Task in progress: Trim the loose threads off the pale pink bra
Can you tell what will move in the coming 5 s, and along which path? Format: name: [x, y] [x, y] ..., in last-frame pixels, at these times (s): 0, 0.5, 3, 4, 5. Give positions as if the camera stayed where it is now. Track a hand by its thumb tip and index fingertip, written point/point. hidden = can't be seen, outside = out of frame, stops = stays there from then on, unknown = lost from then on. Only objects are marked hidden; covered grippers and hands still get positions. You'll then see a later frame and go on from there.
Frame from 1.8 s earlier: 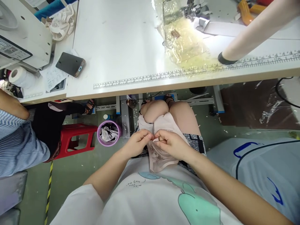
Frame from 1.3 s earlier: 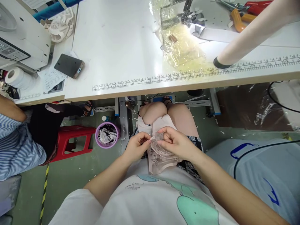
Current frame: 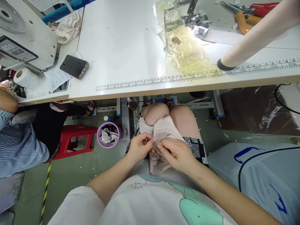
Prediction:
pale pink lace bra: [161, 145] [162, 147] [159, 144] [157, 142] [151, 161]
scissors with red and yellow handles: [247, 14] [247, 14] [183, 155] [168, 153] [189, 124]
left hand: [157, 140]/[153, 142] [158, 139]/[155, 139] [147, 134]/[146, 136] [150, 139]/[148, 139] [167, 142]/[159, 134]
right hand: [160, 146]/[163, 154] [166, 139]/[166, 144] [190, 168]/[196, 160] [170, 161]/[176, 159] [165, 138]/[175, 133]

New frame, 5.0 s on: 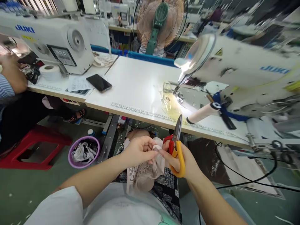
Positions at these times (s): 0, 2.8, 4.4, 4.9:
pale pink lace bra: [145, 170] [147, 150] [132, 147] [135, 144]
scissors with red and yellow handles: [176, 144] [201, 106] stops
left hand: [161, 154]/[155, 149] [156, 141]/[154, 144] [154, 141]/[155, 145] [169, 151]/[164, 156]
right hand: [159, 152]/[166, 151] [183, 125]/[183, 128] unknown

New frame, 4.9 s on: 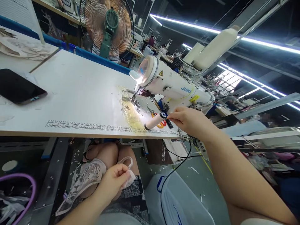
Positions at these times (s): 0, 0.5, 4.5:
pale pink lace bra: [94, 177] [91, 176] [123, 196]
left hand: [134, 171]/[130, 176] [132, 170]/[128, 175] [116, 177]/[119, 169]

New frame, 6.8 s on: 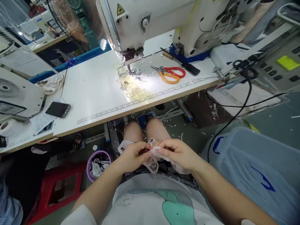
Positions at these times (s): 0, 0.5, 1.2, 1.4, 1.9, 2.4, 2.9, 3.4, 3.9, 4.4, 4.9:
pale pink lace bra: [151, 157] [149, 163] [148, 163] [149, 164] [149, 162] [148, 161] [151, 157] stops
left hand: [151, 155]/[153, 154] [144, 152]/[148, 157] [148, 152]/[152, 156] [149, 152]/[154, 156] [150, 150]/[154, 154] [151, 149]/[154, 153] [150, 159]/[153, 159] [153, 152]/[151, 152] [153, 152]/[150, 152] [154, 152]/[151, 152] [152, 152]/[150, 153]
right hand: [158, 150]/[156, 154] [164, 159]/[171, 168] [158, 160]/[164, 165] [158, 161]/[161, 164] [158, 159]/[162, 161] [157, 156]/[160, 159] [157, 152]/[161, 154] [152, 151]/[155, 154] stops

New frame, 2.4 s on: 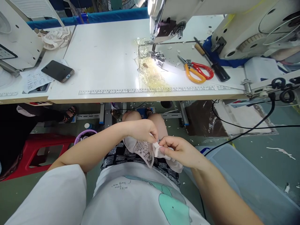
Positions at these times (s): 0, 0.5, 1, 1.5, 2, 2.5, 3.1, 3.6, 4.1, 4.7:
left hand: [153, 141]/[155, 145] [152, 150]/[154, 151] [157, 144]/[153, 144] [156, 144]/[152, 143] [158, 144]/[153, 144] [154, 143]/[151, 144] [155, 144]/[153, 143] [154, 144]/[153, 145] [153, 144]/[152, 146] [158, 145]/[155, 145]
right hand: [159, 148]/[160, 152] [160, 145]/[161, 148] [154, 143]/[155, 146] [155, 142]/[158, 146] [155, 142]/[158, 146] [155, 142]/[158, 145] [156, 142]/[158, 145] stops

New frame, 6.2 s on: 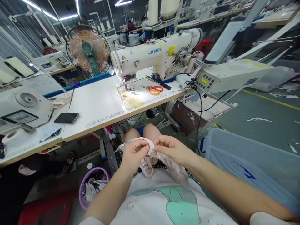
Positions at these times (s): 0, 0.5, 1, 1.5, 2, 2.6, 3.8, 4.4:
pale pink lace bra: [150, 159] [153, 159] [151, 155] [150, 147] [151, 145] [153, 144] [156, 144] [157, 154]
left hand: [150, 146]/[151, 147] [155, 150]/[152, 152] [152, 147]/[152, 149] [150, 143]/[150, 144] [154, 141]/[153, 142] [155, 138]/[153, 140] [157, 141]/[155, 144] [132, 160]/[124, 148]
right hand: [154, 147]/[155, 149] [157, 151]/[159, 154] [154, 143]/[156, 148] [155, 138]/[150, 135] [154, 141]/[153, 138] [155, 139]/[154, 135] [156, 141]/[156, 138] [181, 152]/[180, 151]

